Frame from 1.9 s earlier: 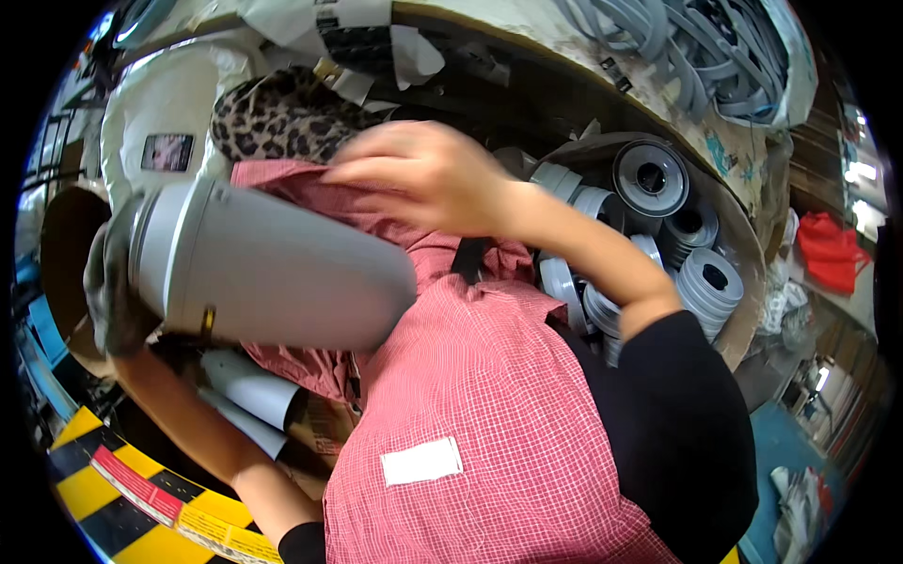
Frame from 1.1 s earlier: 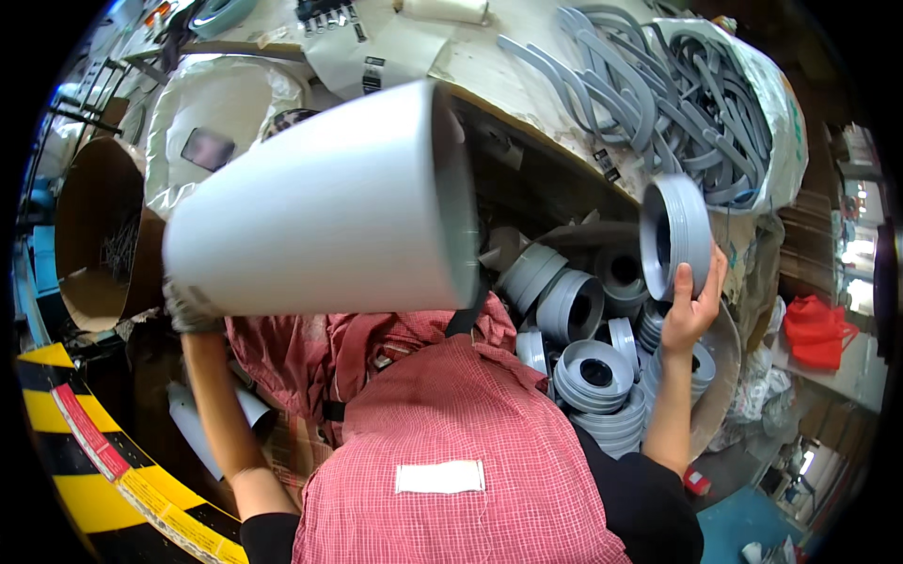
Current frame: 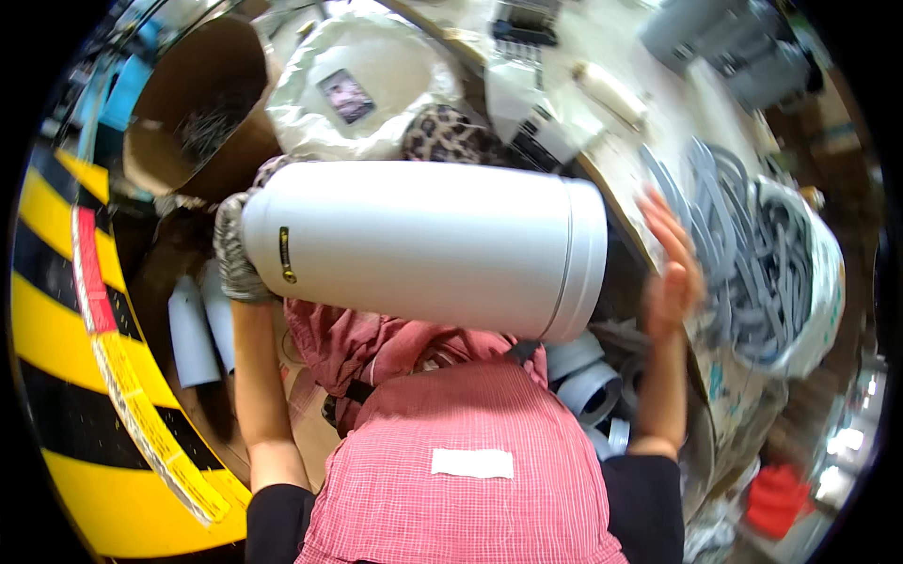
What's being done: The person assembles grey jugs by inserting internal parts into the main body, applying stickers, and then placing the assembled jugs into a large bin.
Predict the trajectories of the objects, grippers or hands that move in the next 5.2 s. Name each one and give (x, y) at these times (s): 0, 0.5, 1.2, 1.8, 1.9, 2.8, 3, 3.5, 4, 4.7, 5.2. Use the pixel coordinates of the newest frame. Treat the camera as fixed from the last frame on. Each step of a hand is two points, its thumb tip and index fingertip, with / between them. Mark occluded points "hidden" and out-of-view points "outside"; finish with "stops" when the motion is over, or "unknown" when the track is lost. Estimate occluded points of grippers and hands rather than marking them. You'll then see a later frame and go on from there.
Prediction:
grey plastic jug: (416, 247) (334, 260) (273, 284) (309, 281) (305, 280) (407, 317) (400, 319) (388, 319) (378, 132) (749, 89) (743, 82)
grey threaded jug base: (578, 259) (464, 290) hidden hidden hidden hidden hidden hidden hidden hidden hidden
grey U-shaped carry handle: hidden hidden (803, 120) (360, 49) (319, 67) (333, 171) (322, 165) (327, 129) (278, 305) hidden hidden
left hand: (229, 201)/(251, 196) (186, 210)/(203, 192) (303, 376)/(212, 296) (371, 351)/(271, 295) (375, 346)/(275, 289) (296, 265)/(316, 254) (299, 277)/(310, 262) (314, 311)/(309, 287) (283, 153)/(280, 128) (357, 245)/(351, 246) (243, 278)/(235, 271)
right hand: (672, 268)/(647, 210) (741, 242)/(729, 228) (804, 195)/(832, 196) (468, 99)/(466, 40) (432, 108)/(427, 54) (442, 204)/(447, 126) (439, 210)/(445, 123) (499, 240)/(468, 141) (467, 61)/(433, 65) (764, 97)/(775, 115) (433, 183)/(410, 146)

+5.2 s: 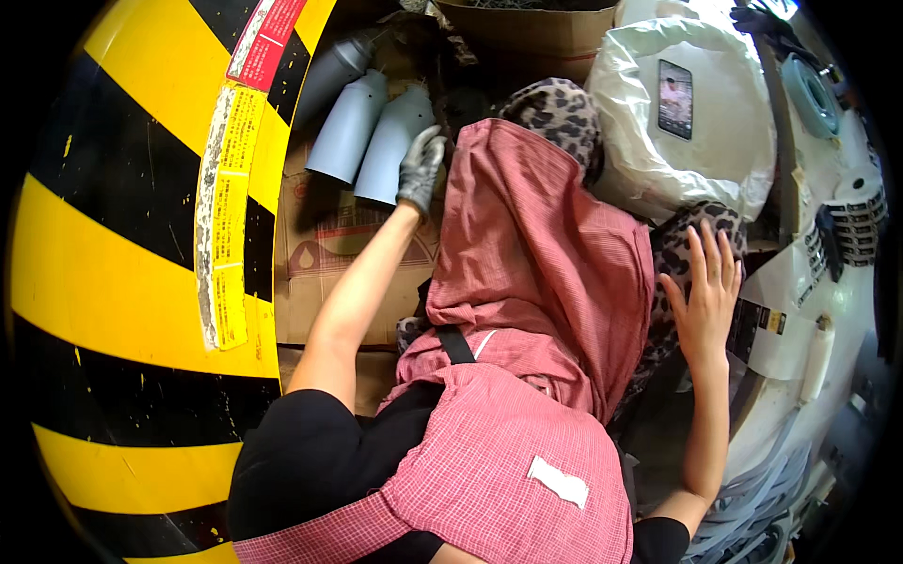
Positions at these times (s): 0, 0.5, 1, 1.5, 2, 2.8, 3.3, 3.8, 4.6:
grey plastic jug: (394, 144) (384, 151) (647, 254) (631, 318) (603, 333) outside (610, 272) (610, 294) (627, 308)
thin grey plastic sprue: hidden hidden hidden (812, 218) (650, 345) hidden hidden hidden hidden
white sealing ring: hidden hidden hidden hidden hidden hidden (744, 157) (631, 312) (631, 331)
left hand: (440, 139)/(437, 124) (371, 180)/(370, 175) (544, 281)/(569, 269) (673, 164)/(704, 103) (627, 375)/(740, 242) unknown
right hand: (673, 270)/(693, 227) (728, 298)/(753, 264) (814, 186)/(779, 151) (825, 319)/(774, 204) (621, 356)/(678, 339) (727, 133)/(723, 128) (759, 162)/(761, 144) (668, 283)/(686, 219) (660, 294)/(678, 272)

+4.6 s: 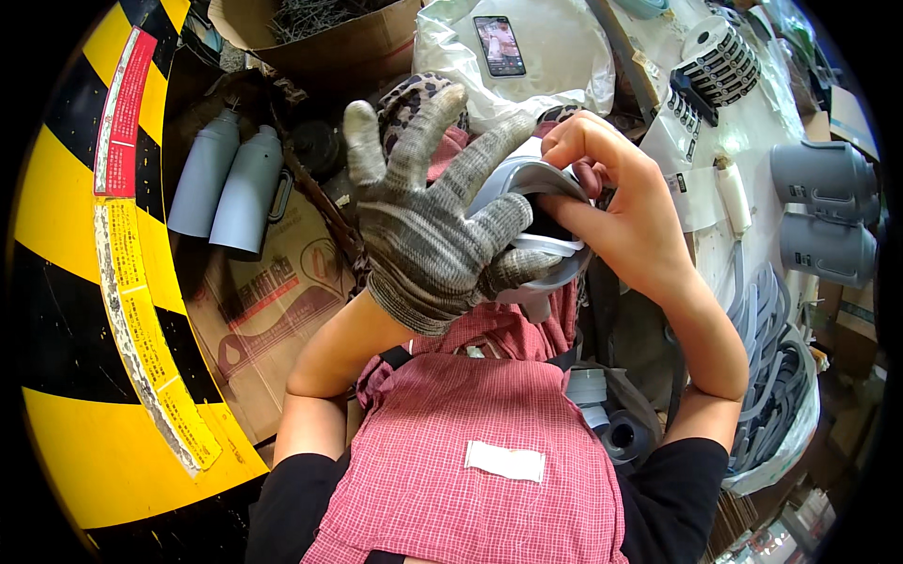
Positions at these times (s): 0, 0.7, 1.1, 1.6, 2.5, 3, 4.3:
grey plastic jug: (533, 226) (537, 230) (544, 229) (550, 214) (558, 230) (545, 214) (550, 217)
white sealing ring: (547, 241) hidden hidden hidden hidden (590, 306) hidden
left hand: (549, 253)/(502, 207) (552, 302)/(527, 202) (562, 298)/(536, 194) (549, 253)/(544, 189) (568, 268)/(584, 192) (567, 294)/(589, 249) (566, 272)/(536, 199)
right hand: (556, 199)/(560, 172) (579, 265)/(577, 220) (560, 273)/(559, 250) (583, 237)/(581, 227) (588, 238)/(596, 231) (610, 317)/(654, 299) (579, 256)/(585, 244)

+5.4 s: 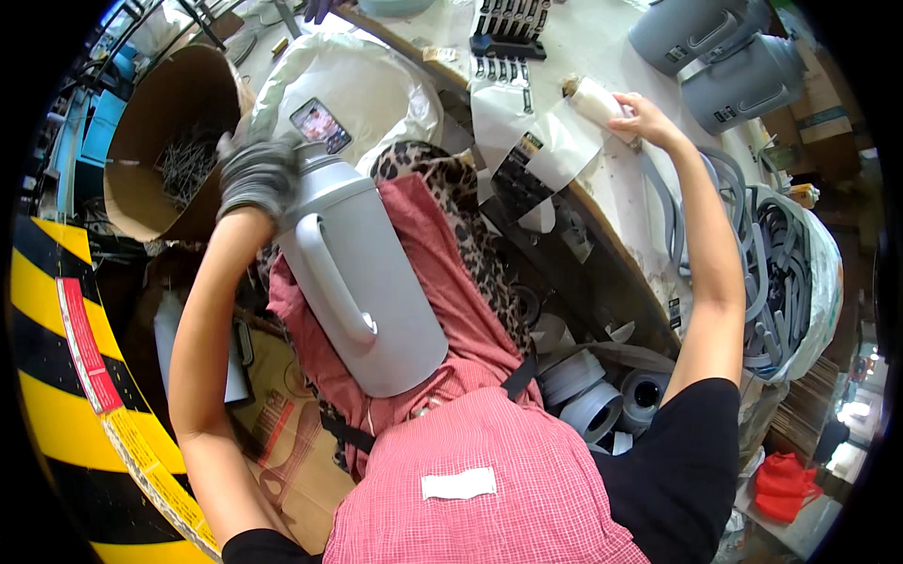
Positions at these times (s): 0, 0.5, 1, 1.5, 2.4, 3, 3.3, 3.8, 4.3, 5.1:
grey plastic jug: (356, 275) (368, 270) (368, 270) (367, 267) (387, 266) (364, 276) (360, 283) (339, 302) (372, 279) (372, 272)
strip of black rectangular labels: (525, 169) (555, 166) (571, 174) (556, 177) (558, 184) stops
black and red rectangular sticker: hidden hidden hidden (579, 130) (407, 342) (392, 353) (414, 392) hidden hidden hidden
narrow black logo sticker: hidden hidden hidden hidden hidden hidden (543, 100) (513, 117) (458, 148) (351, 223)
left hand: (308, 152)/(304, 141) (590, 235)/(604, 189) (466, 163)/(476, 144) (297, 198)/(292, 172) (393, 358)/(395, 334) (268, 201)/(270, 175) (274, 186)/(281, 174) (282, 179)/(265, 163) (323, 149)/(320, 141) (340, 229)/(338, 229)
right hand: (611, 124)/(611, 96) (609, 133)/(620, 120) (579, 131)/(593, 118) (591, 121)/(594, 116) (410, 335)/(413, 313) (550, 92)/(546, 74) (528, 89)/(528, 73) (534, 109)/(538, 102) (439, 239)/(437, 227) (367, 210)/(371, 203)

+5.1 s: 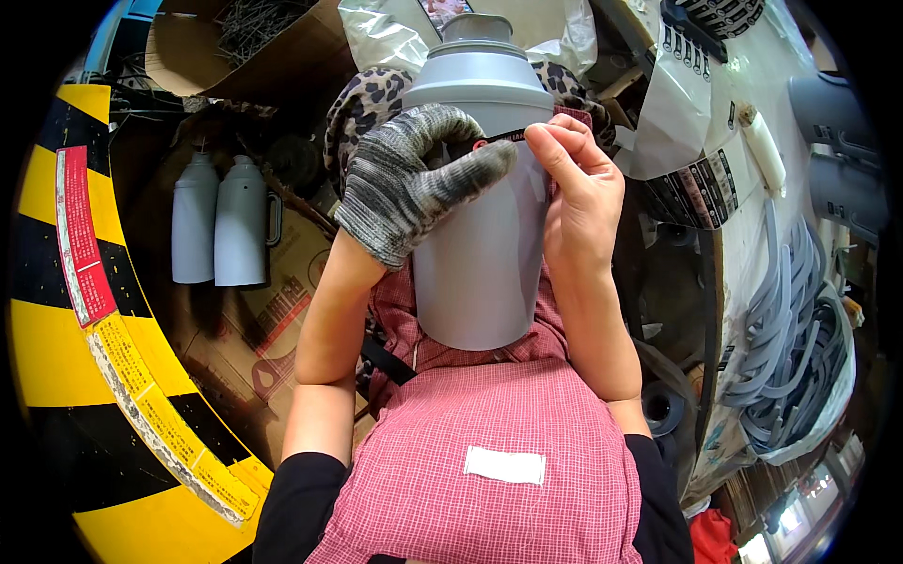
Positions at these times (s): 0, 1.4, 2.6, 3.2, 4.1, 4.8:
grey plastic jug: (480, 197) (478, 196) (313, 139) (440, 261) (491, 288) (395, 310)
narrow black logo sticker: (501, 140) (490, 122) hidden hidden hidden hidden
grey threaded jug base: hidden hidden (667, 436) (662, 358) (713, 336) (563, 313)
left hand: (485, 142)/(476, 140) (444, 41)/(435, 20) (182, 221)/(182, 190) (335, 278)/(312, 253) (292, 275)/(277, 256) (309, 458)/(210, 352)
right hand: (531, 135)/(536, 127) (625, 350)/(627, 343) (687, 420)/(682, 404) (617, 470)/(655, 449) (753, 404)/(779, 234) (786, 264)/(776, 250)

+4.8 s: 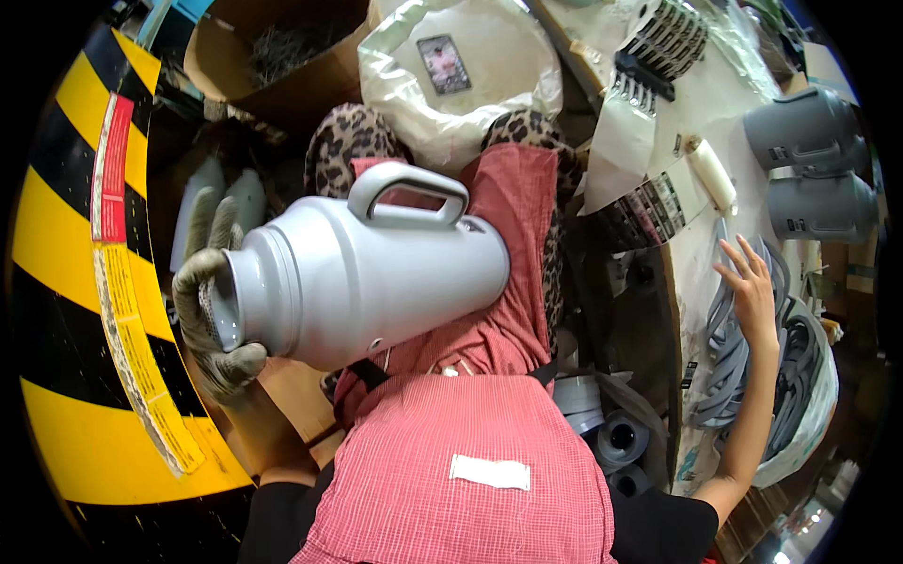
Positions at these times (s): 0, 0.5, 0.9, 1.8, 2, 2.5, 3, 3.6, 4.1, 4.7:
grey plastic jug: (364, 278) (337, 253) (321, 264) (391, 288) (391, 287) (429, 295) (458, 333) (448, 325) (369, 305) (787, 110)
grey U-shaped carry handle: hidden (773, 299) (796, 263) (579, 42) (565, 78) (492, 106) (481, 141) (469, 143) (432, 2) (742, 80)
left hand: (263, 364)/(216, 242) (248, 319)/(182, 175) (250, 359)/(183, 234) (443, 379)/(374, 314) (419, 370)/(324, 281) (357, 453)/(347, 395) (400, 226)/(405, 214) (404, 226)/(408, 216) (286, 200)/(354, 161) (317, 187)/(310, 165)
right hand: (743, 274)/(731, 263) (794, 302)/(797, 292) (825, 310)/(836, 296) (639, 205)/(682, 146) (621, 198)/(652, 144) (576, 189)/(583, 135) (584, 235)/(611, 175) (562, 243)/(582, 183) (560, 187)/(529, 76) (812, 184)/(814, 171)

